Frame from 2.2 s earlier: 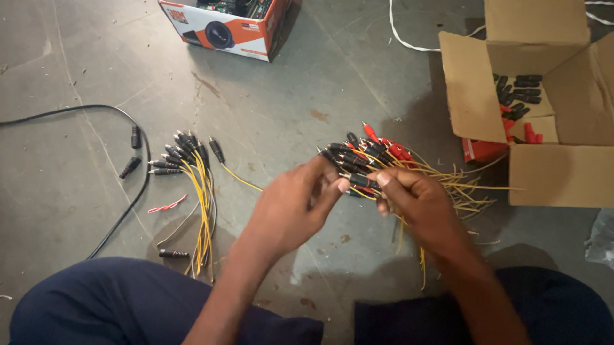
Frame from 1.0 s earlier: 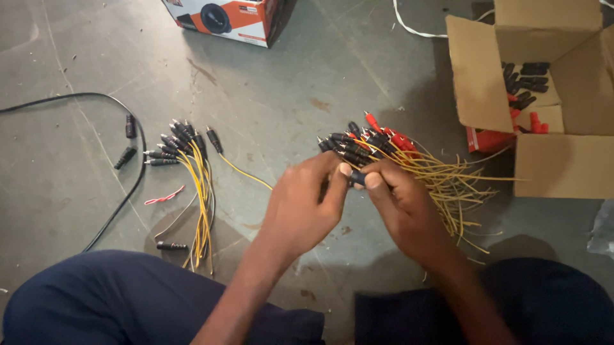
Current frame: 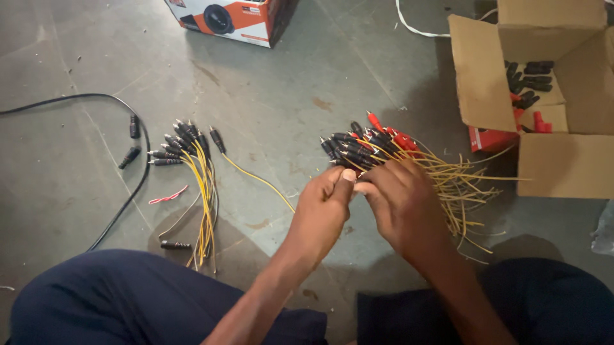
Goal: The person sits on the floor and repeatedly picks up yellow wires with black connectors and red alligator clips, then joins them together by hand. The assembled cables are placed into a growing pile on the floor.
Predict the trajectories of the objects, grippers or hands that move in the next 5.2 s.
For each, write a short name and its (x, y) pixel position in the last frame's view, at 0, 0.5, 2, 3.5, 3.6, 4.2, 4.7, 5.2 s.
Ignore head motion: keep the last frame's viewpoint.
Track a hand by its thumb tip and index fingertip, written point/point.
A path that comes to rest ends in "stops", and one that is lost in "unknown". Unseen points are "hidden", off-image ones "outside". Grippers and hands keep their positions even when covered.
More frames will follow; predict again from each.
yellow wire with black RCA plug: (361, 181) (386, 190) (366, 191) (373, 191) (370, 191) (363, 183) (359, 178) (358, 178)
left hand: (352, 168)/(353, 194) (373, 196)/(372, 181) (342, 175)/(343, 196) (362, 187)/(356, 190) (353, 185)/(354, 186) (346, 164)/(345, 186) (344, 161)/(350, 175) (340, 156)/(346, 170)
right hand: (358, 187)/(366, 181) (392, 172)/(387, 202) (357, 195)/(358, 182) (383, 181)/(368, 194) (374, 186)/(363, 187) (369, 192)/(369, 178) (364, 185)/(362, 187) (364, 191)/(361, 179)

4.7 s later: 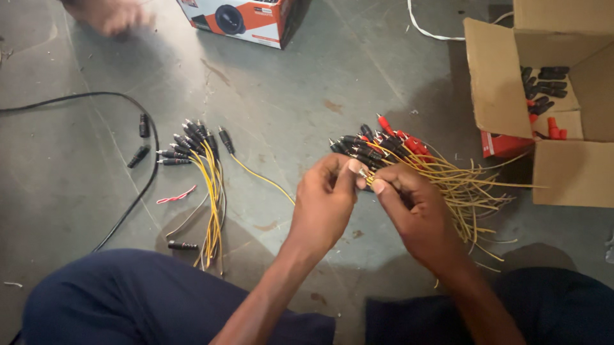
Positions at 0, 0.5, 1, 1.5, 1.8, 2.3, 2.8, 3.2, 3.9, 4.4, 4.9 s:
yellow wire with black RCA plug: (371, 179) (370, 179) (376, 182) (380, 184) (380, 182) (382, 186) (379, 184) (383, 185) (386, 184) (384, 185) (381, 187)
left hand: (357, 162)/(362, 176) (353, 157)/(358, 171) (363, 170)/(367, 173) (366, 180)/(366, 178) (364, 167)/(358, 177) (369, 181)/(365, 181) (367, 176)/(358, 194) (368, 178)/(358, 195) (362, 187)/(370, 174) (366, 189)/(371, 178) (360, 191)/(370, 179)
right hand: (376, 186)/(373, 188) (376, 192)/(372, 180) (388, 184)/(374, 190) (388, 185)/(375, 192) (380, 195)/(383, 174) (391, 183)/(386, 203) (385, 194)/(383, 172) (382, 195)/(379, 178) (396, 177)/(389, 196) (395, 188)/(388, 184) (390, 191)/(388, 183)

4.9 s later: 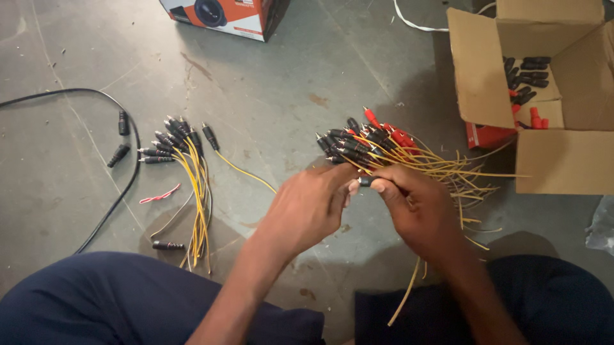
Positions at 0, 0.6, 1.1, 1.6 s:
right hand: (377, 185)/(374, 177) (388, 162)/(377, 203) (379, 171)/(389, 214) (373, 184)/(370, 204)

